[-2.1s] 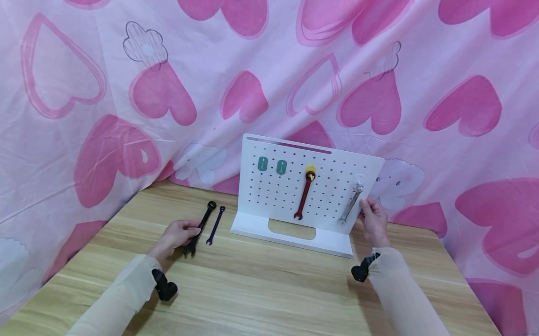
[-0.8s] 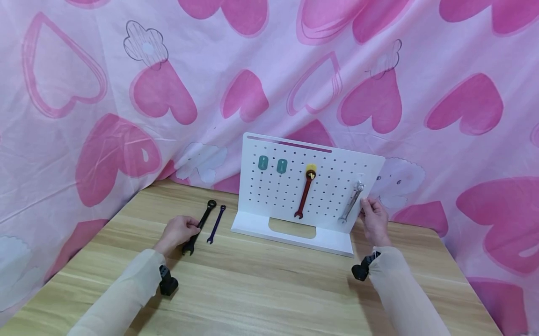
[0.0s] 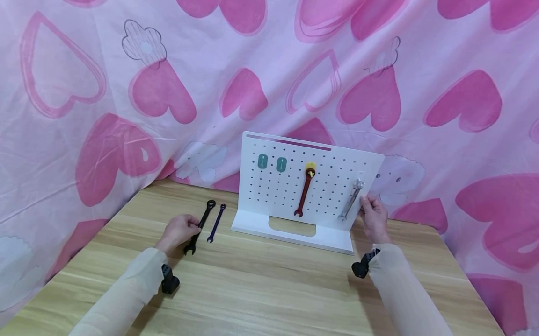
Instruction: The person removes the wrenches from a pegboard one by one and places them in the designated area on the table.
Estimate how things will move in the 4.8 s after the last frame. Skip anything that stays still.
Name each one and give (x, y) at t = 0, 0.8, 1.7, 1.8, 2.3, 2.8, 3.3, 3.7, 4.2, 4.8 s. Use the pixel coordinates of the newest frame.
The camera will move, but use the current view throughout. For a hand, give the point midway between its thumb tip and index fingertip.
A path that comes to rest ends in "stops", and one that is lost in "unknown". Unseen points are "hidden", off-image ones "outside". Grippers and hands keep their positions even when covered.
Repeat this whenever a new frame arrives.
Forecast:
left hand: (197, 230) (197, 227) (232, 206) (237, 205) (261, 204) (277, 201) (286, 200) (293, 201) (297, 199) (301, 198)

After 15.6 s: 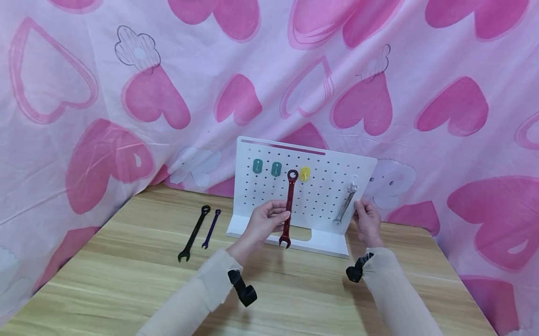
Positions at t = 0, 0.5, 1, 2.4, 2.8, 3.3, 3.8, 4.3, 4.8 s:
red combination wrench: (289, 209) (280, 209) (267, 211) (236, 212) (222, 214) (202, 215) (188, 219) (183, 225) (181, 229)
left hand: (290, 210) (281, 211) (267, 212) (234, 214) (221, 216) (202, 216) (190, 221) (182, 225) (177, 228)

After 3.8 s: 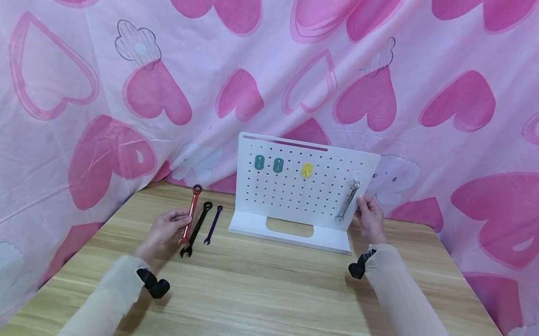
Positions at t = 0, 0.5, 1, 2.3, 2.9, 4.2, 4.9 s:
red combination wrench: (190, 216) (185, 222) (183, 226) stops
left hand: (192, 217) (184, 222) (180, 224) (178, 226) (178, 227) (178, 228) (213, 205)

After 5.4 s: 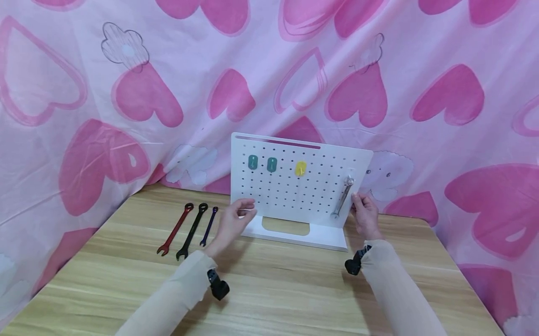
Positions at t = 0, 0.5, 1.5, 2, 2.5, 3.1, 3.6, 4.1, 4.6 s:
left hand: (255, 207) (285, 209) (318, 212) (325, 209) (331, 205) (336, 205) (341, 202) (344, 201) (348, 203)

